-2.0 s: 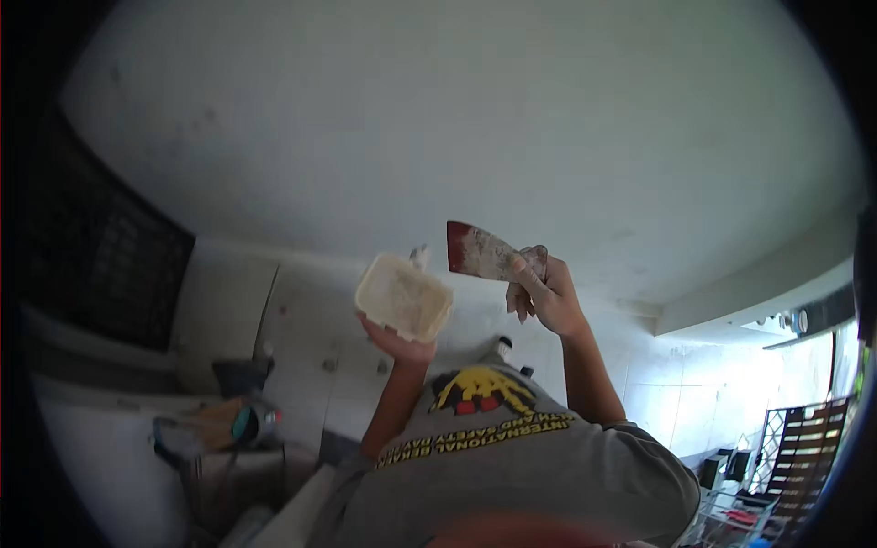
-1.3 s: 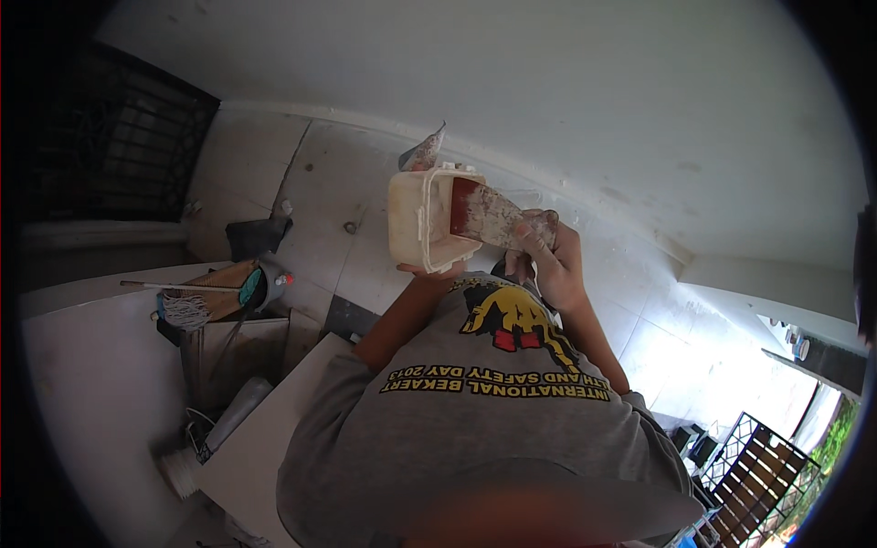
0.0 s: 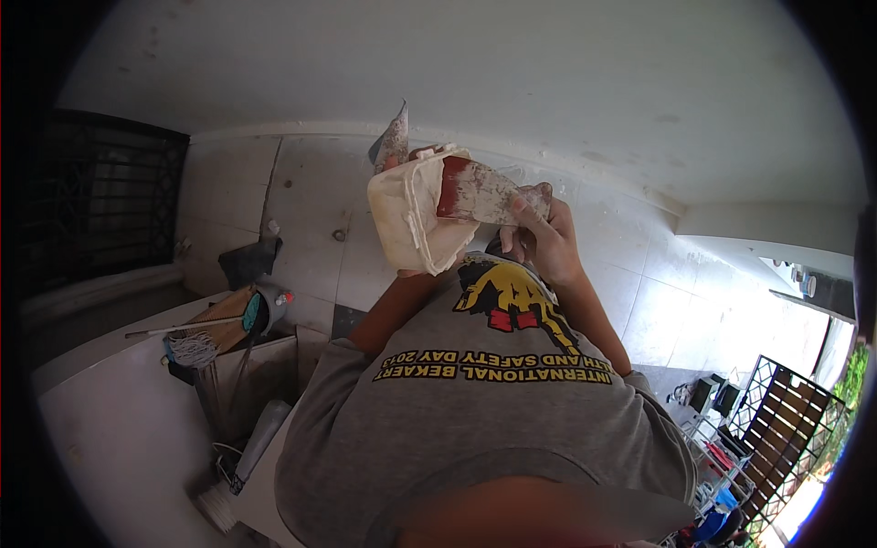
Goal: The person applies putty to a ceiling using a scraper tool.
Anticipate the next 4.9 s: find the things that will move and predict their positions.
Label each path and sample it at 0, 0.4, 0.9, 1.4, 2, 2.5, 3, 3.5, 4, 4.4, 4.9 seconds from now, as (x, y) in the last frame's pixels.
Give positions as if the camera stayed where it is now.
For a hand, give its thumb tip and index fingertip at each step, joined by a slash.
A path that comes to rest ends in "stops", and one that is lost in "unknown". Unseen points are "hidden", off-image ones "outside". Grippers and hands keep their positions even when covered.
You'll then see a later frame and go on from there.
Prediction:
cream plastic putty container: (418, 212) (410, 194) (402, 175) (438, 164) (483, 179) (510, 193) (570, 181) (624, 170) (620, 150) (623, 155) (644, 165)
wide red-bladed scraper: (489, 196) (480, 197) (487, 184) (515, 201) (568, 217) (574, 232) (623, 207) (698, 175) (700, 156) (681, 158) (707, 186)
small putty-covered scraper: (392, 141) (392, 129) (393, 117) (468, 118) (517, 152) (546, 178) (606, 173) (651, 172) hidden hidden hidden
right hand: (518, 195)/(506, 215) (514, 195)/(503, 217) (526, 197)/(504, 206) (529, 233)/(533, 198) (576, 248)/(575, 223) (579, 255)/(566, 253) (628, 231)/(625, 214) (699, 195)/(694, 181) (703, 177)/(703, 170) (683, 175)/(684, 173) (724, 199)/(708, 196)

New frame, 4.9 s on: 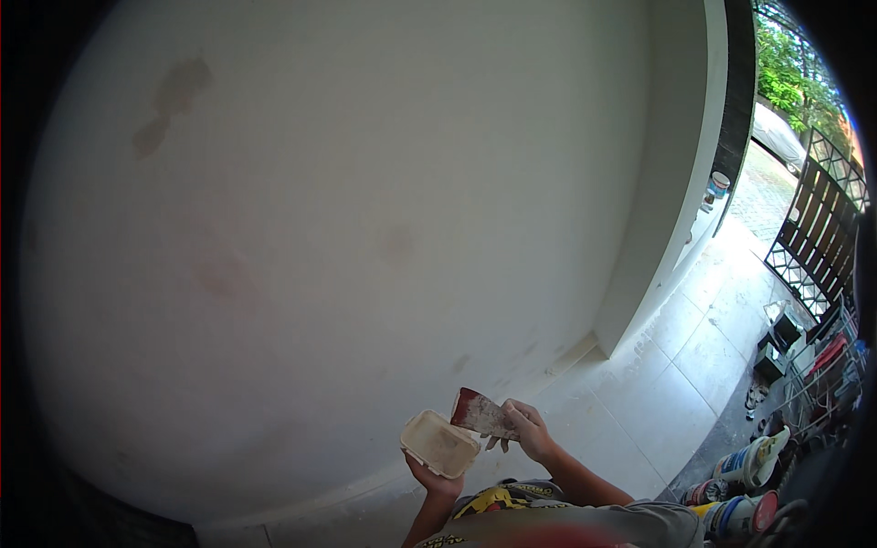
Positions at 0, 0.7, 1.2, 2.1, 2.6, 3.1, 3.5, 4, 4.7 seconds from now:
cream plastic putty container: (440, 445) (439, 451) (462, 454) (436, 442) stops
wide red-bladed scraper: (485, 416) (512, 358) outside outside outside outside (391, 12) outside outside
small putty-covered scraper: hidden (461, 433) (489, 419) (452, 415) stops
left hand: (404, 447)/(421, 422) (400, 454)/(419, 429) (408, 474)/(427, 429) (398, 462)/(409, 429) stops
right hand: (508, 405)/(495, 418) (532, 363)/(511, 369) outside outside outside outside (437, 21)/(416, 18) outside outside

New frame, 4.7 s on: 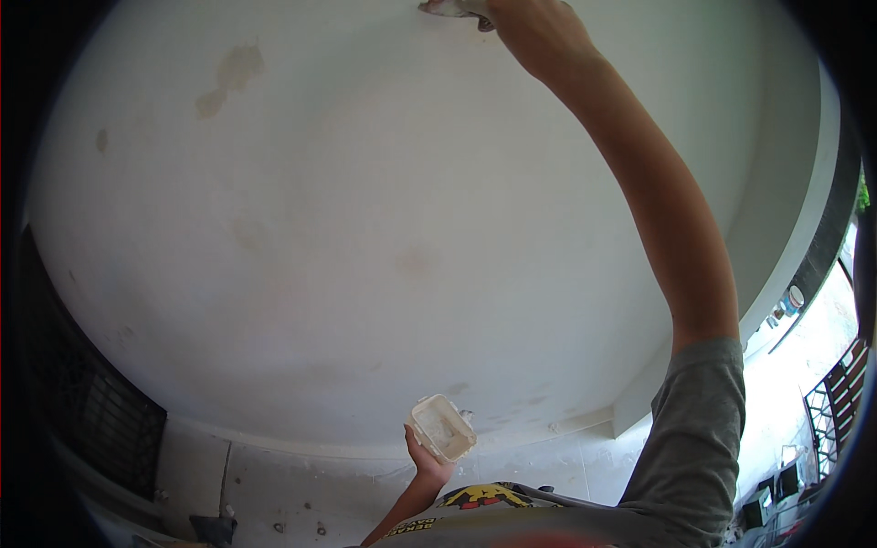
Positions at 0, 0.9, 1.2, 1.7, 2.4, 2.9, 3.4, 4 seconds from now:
wide red-bladed scraper: (458, 8) (511, 14) (498, 39) (516, 48) (520, 51) (510, 24) (524, 44) (510, 45)
right hand: (498, 19)/(501, 20) (555, 39)/(530, 27) (536, 62)/(534, 65) (555, 65)/(548, 64) (559, 64)/(549, 61) (523, 31)/(526, 50) (537, 50)/(525, 63) (544, 42)/(524, 37)

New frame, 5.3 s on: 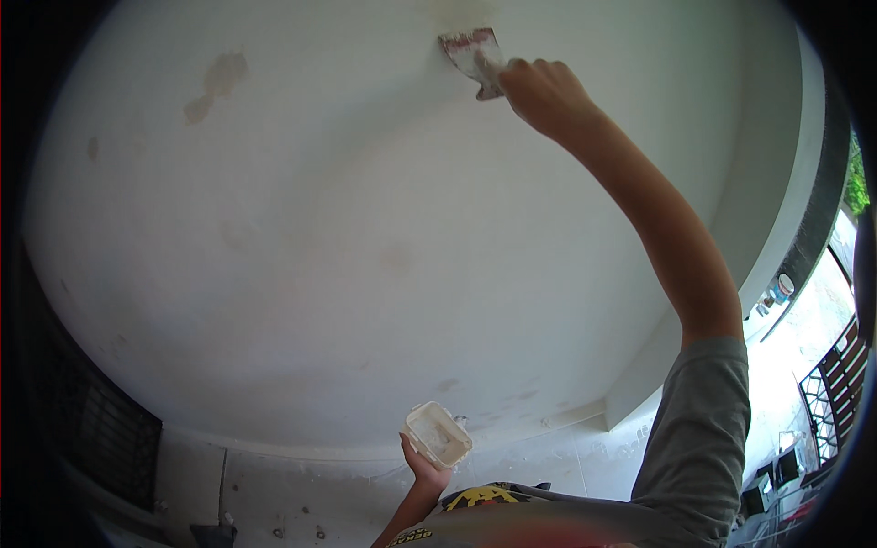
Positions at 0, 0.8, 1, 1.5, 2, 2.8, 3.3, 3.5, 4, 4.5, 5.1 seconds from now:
cream plastic putty container: hidden (437, 435) (440, 434) (439, 435) (436, 435) (439, 434) (438, 436) (439, 437) (436, 442) (450, 435) (455, 435)
wide red-bladed scraper: (476, 58) (506, 22) (477, 34) (470, 13) (507, 37) (477, 21) (493, 59) (504, 62) (534, 358) (522, 435) (524, 369)
small putty-covered scraper: hidden (458, 418) (461, 420) (461, 420) (457, 420) (464, 422) (464, 425) (466, 426) (464, 433) (480, 431) (481, 424)
right hand: (521, 78)/(512, 69) (554, 47)/(530, 37) (527, 62)/(525, 62) (527, 46)/(518, 41) (556, 65)/(515, 42) (525, 53)/(502, 39) (536, 90)/(501, 60) (536, 96)/(515, 78) (541, 360)/(536, 372) (538, 439)/(527, 447) (533, 381)/(541, 362)

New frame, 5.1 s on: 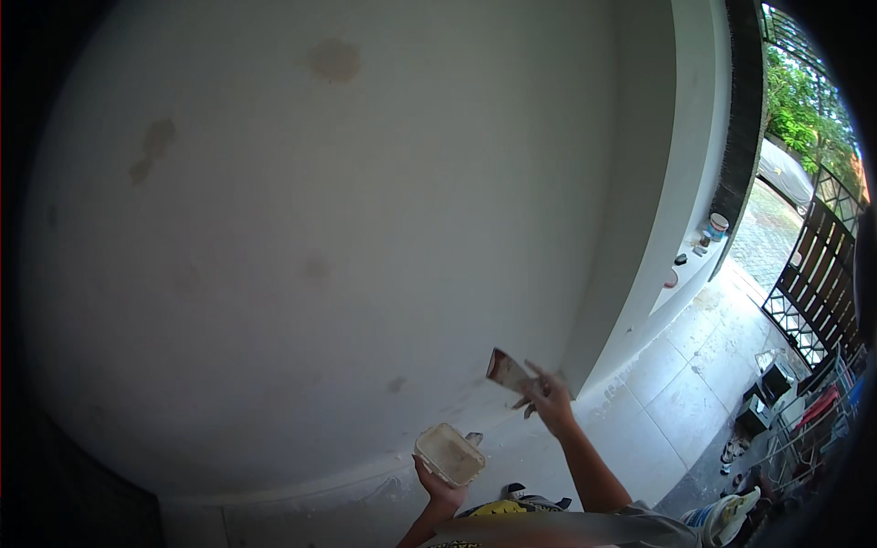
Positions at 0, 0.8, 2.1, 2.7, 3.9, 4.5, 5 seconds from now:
wide red-bladed scraper: (513, 374) (466, 51) (444, 80) outside outside outside outside
small putty-covered scraper: (474, 438) (449, 433) (459, 437) (458, 436) (462, 431) (462, 433) (469, 436)
left hand: (415, 453)/(438, 433) (404, 473)/(413, 446) (403, 472)/(419, 446) (404, 471)/(420, 443) (397, 463)/(420, 433) stops
right hand: (526, 385)/(528, 364) (491, 73)/(477, 65) (466, 106)/(459, 98) outside outside outside outside

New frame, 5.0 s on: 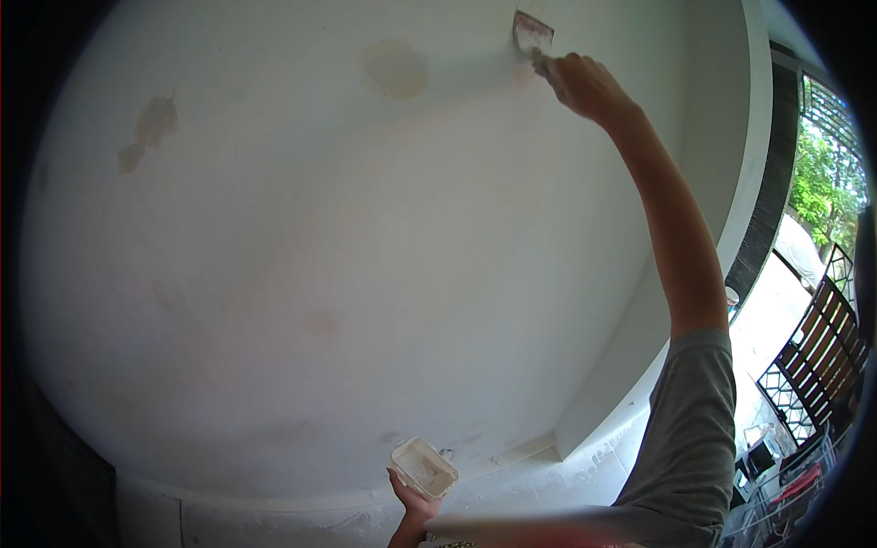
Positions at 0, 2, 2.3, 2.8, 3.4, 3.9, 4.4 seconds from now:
cream plastic putty container: (423, 469) (468, 482) (456, 479) (422, 479) (418, 482) (420, 493) (420, 490)
wide red-bladed scraper: (534, 37) (521, 487) (507, 494) (476, 504) (461, 510) (458, 523) (450, 511)
left hand: (386, 469)/(412, 451) (468, 507)/(474, 468) (453, 506)/(468, 470) (415, 493)/(433, 471) (407, 499)/(433, 472) (413, 481)/(443, 493) (411, 477)/(440, 483)
right hand: (546, 70)/(538, 58) (511, 502)/(501, 496) (493, 507)/(489, 497) (457, 515)/(465, 504) (440, 519)/(446, 509) (436, 531)/(442, 523) (439, 525)/(445, 522)

